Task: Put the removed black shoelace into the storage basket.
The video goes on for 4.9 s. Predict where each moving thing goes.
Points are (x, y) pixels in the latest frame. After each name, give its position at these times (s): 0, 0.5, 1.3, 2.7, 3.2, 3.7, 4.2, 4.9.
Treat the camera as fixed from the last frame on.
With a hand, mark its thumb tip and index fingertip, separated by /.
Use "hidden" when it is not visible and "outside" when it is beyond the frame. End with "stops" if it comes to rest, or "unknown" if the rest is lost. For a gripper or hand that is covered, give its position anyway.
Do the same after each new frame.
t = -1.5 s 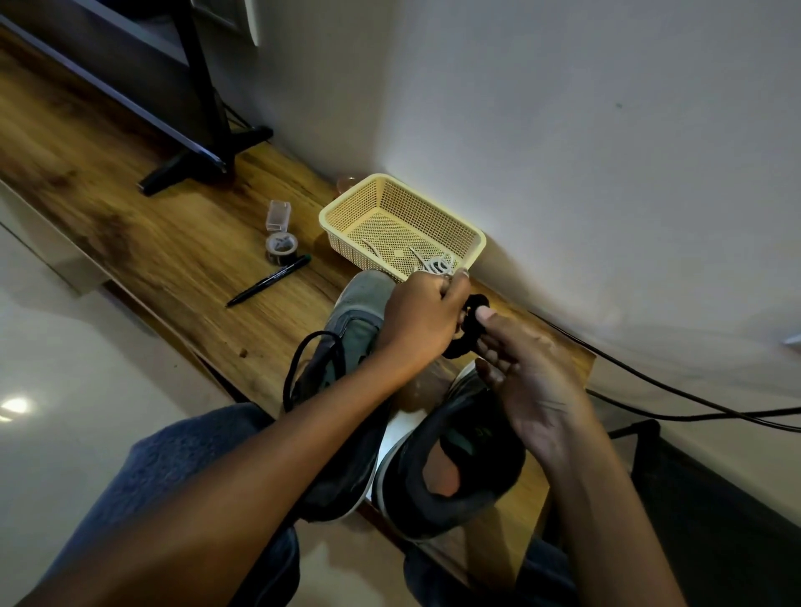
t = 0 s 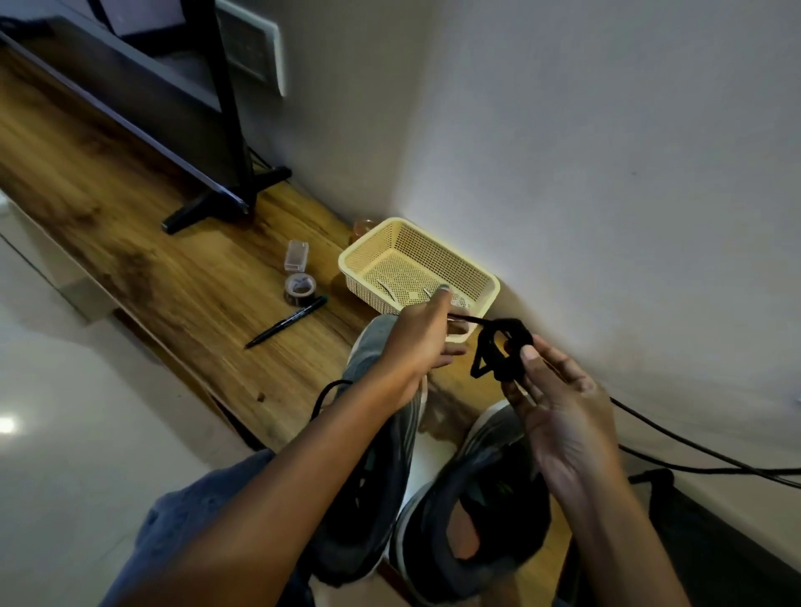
black shoelace: (503, 348) (411, 258) (402, 265) stops
black shoelace: (330, 395) (330, 395) (330, 395) (455, 402) (393, 405) (405, 347) (404, 354) (392, 376)
left hand: (447, 284)/(472, 309) (366, 278)/(382, 278) (367, 282)/(379, 285) (457, 283)/(449, 322) (421, 267)/(431, 296) (394, 237)/(428, 244) (412, 277)/(412, 290) (404, 270)/(404, 284)
right hand: (522, 349)/(528, 334) (423, 259)/(426, 249) (428, 257)/(423, 248) (513, 340)/(507, 337) (424, 380)/(438, 354) (354, 433)/(379, 388) (338, 461)/(349, 440) (323, 459)/(335, 450)

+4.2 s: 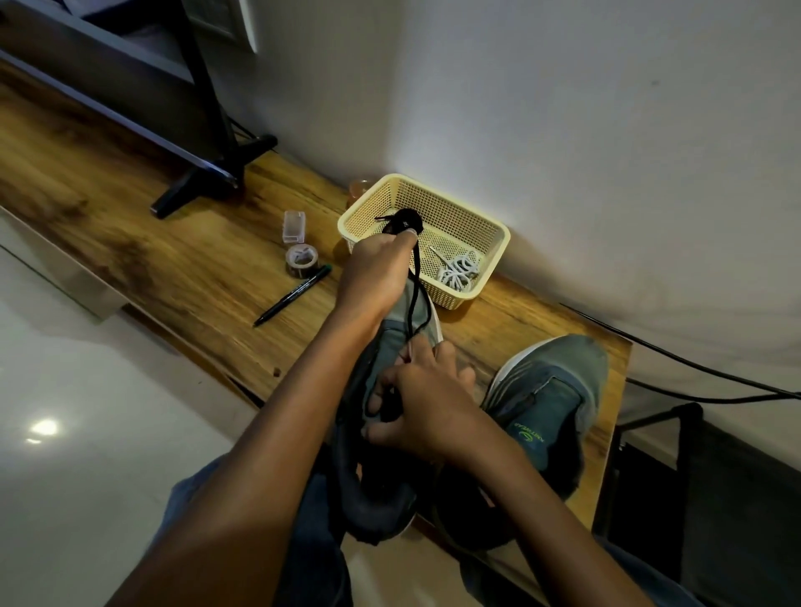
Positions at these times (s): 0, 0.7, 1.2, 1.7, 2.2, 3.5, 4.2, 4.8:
black shoelace: (416, 307) (404, 331) (431, 337) (440, 346) (454, 318) (471, 327) (442, 297) (442, 274)
left hand: (415, 229)/(417, 244) (406, 222)/(407, 238) (459, 240)/(473, 268) (450, 238)/(485, 255) (473, 235)/(499, 263) (499, 298)/(530, 343) (453, 226)/(506, 240) (426, 224)/(460, 233)
right hand: (360, 424)/(369, 403) (345, 424)/(356, 414) (471, 292)/(480, 291) (518, 310)/(526, 302) (481, 309)/(483, 340) (541, 279)/(553, 301) (500, 289)/(511, 330) (470, 306)/(463, 294)

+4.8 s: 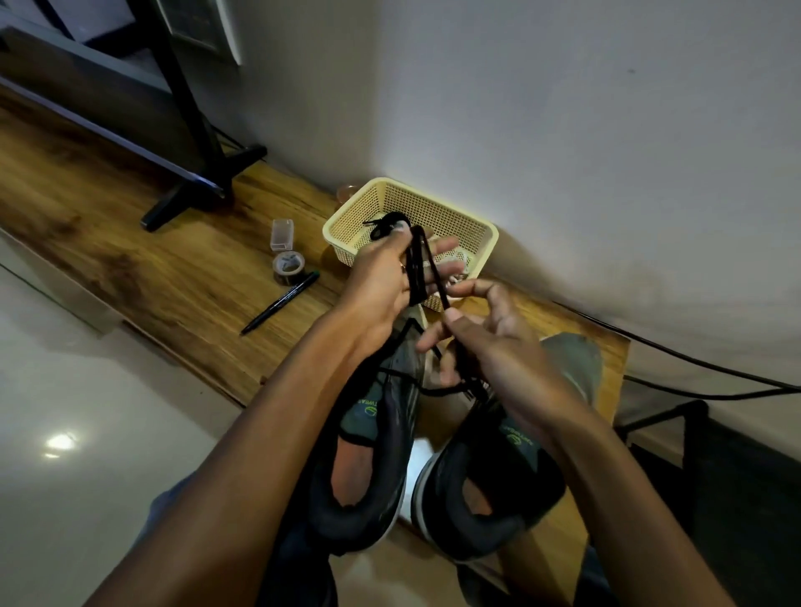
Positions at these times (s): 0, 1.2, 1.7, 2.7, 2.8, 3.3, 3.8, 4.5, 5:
black shoelace: (421, 275) (418, 269) (441, 323) (436, 297) (433, 288) (450, 280) (485, 304) (494, 303) (488, 300)
left hand: (402, 225)/(439, 233) (410, 227)/(459, 227) (450, 291)/(468, 324) (431, 260)/(468, 278) (423, 254)/(468, 264) (442, 259)/(474, 268) (490, 272)/(517, 294) (492, 279)/(514, 298) (488, 275)/(516, 288)
right hand: (447, 307)/(440, 295) (451, 320)/(460, 362) (478, 298)/(473, 322) (452, 307)/(440, 301) (439, 311)/(431, 306) (436, 309)/(440, 297) (470, 298)/(492, 292) (482, 300)/(488, 294) (473, 307)/(475, 308)

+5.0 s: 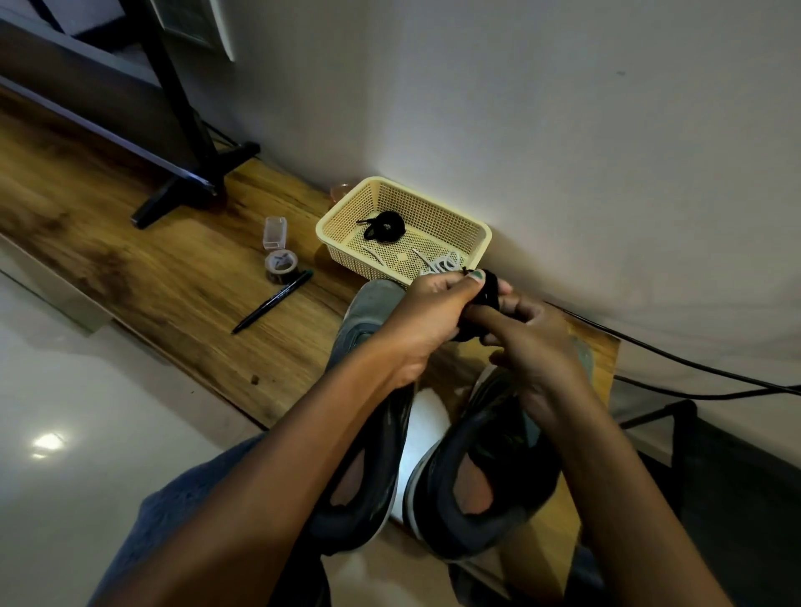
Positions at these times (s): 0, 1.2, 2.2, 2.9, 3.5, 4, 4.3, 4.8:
black shoelace: (482, 300) (474, 300) (450, 284) (456, 284) (476, 286) (456, 286) (453, 282) (454, 266)
left hand: (482, 276)/(510, 289) (469, 271)/(494, 277) (443, 253)/(467, 259) (444, 258)/(476, 267) (466, 273)/(493, 279) (447, 264)/(477, 264) (450, 272)/(473, 270) (405, 241)/(429, 246)
right hand: (467, 308)/(468, 309) (490, 283)/(506, 275) (509, 287)/(508, 281) (484, 280)/(485, 279) (464, 292)/(482, 291) (455, 277)/(469, 269) (446, 285)/(451, 274) (464, 264)/(465, 255)

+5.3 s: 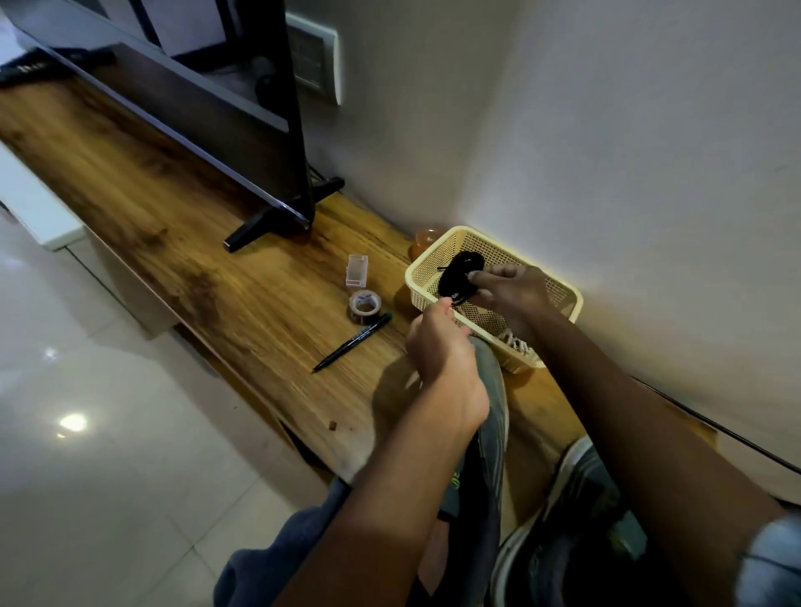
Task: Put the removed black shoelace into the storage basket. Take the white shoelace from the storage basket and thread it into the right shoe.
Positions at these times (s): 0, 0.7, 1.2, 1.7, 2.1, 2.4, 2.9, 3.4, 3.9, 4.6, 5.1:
white shoelace: (514, 339) (514, 339) (530, 312) (647, 326) (655, 395) (628, 382) (625, 388) (693, 468) (763, 493) (615, 438) (597, 437)
left hand: (442, 306)/(450, 300) (451, 308)/(462, 299) (461, 311)/(476, 299) (573, 327)/(582, 318) (617, 382)/(622, 369) (579, 352)/(580, 358) (555, 348)/(560, 335) (625, 364)/(629, 325) (710, 419)/(713, 399) (693, 479)/(695, 465) (681, 502)/(680, 486)
right hand: (469, 277)/(477, 279) (520, 288)/(507, 284) (542, 303)/(535, 294) (639, 333)/(643, 314) (637, 384)/(632, 373) (700, 383)/(705, 385) outside (798, 427)/(776, 423) (714, 413)/(702, 422) (651, 504)/(692, 520) (687, 534)/(685, 526)

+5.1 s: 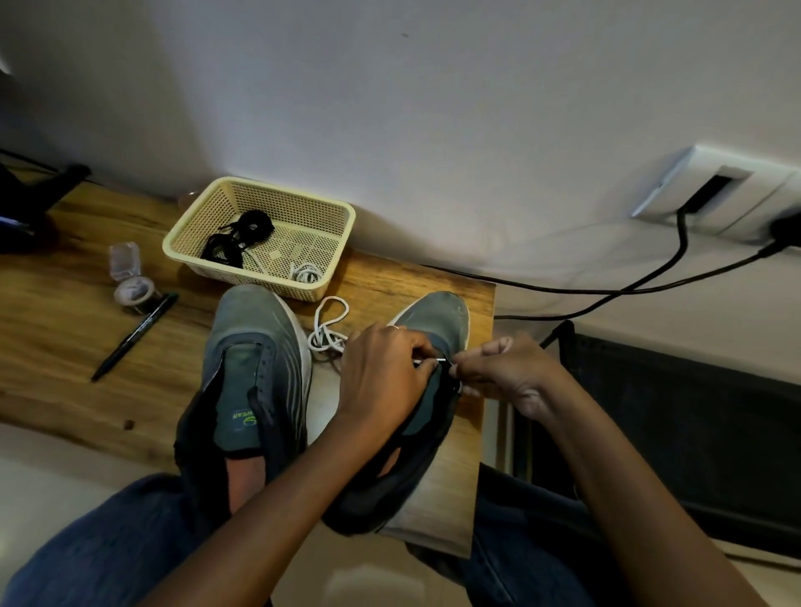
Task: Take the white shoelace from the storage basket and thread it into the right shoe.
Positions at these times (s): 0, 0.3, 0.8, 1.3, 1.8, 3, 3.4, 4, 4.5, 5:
white shoelace: (328, 330) (330, 330) (334, 332) (331, 331) (330, 330) (333, 333) (332, 332) (333, 340) (433, 355) (445, 349)
left hand: (439, 352)/(438, 340) (440, 353)/(439, 346) (446, 349)/(440, 338) (440, 347)/(439, 340) (436, 357)/(435, 356) (435, 357)/(437, 349) (438, 354)/(438, 348) (437, 353)/(433, 347) (427, 349)/(425, 339) (425, 343)/(425, 334)
right hand: (452, 374)/(452, 368) (451, 371)/(452, 369) (450, 368)/(455, 370) (450, 368)/(456, 369) (452, 367)/(454, 367) (447, 361)/(449, 364) (465, 353)/(458, 355) (487, 317)/(485, 314) (471, 331)/(474, 338) (495, 319)/(496, 323)

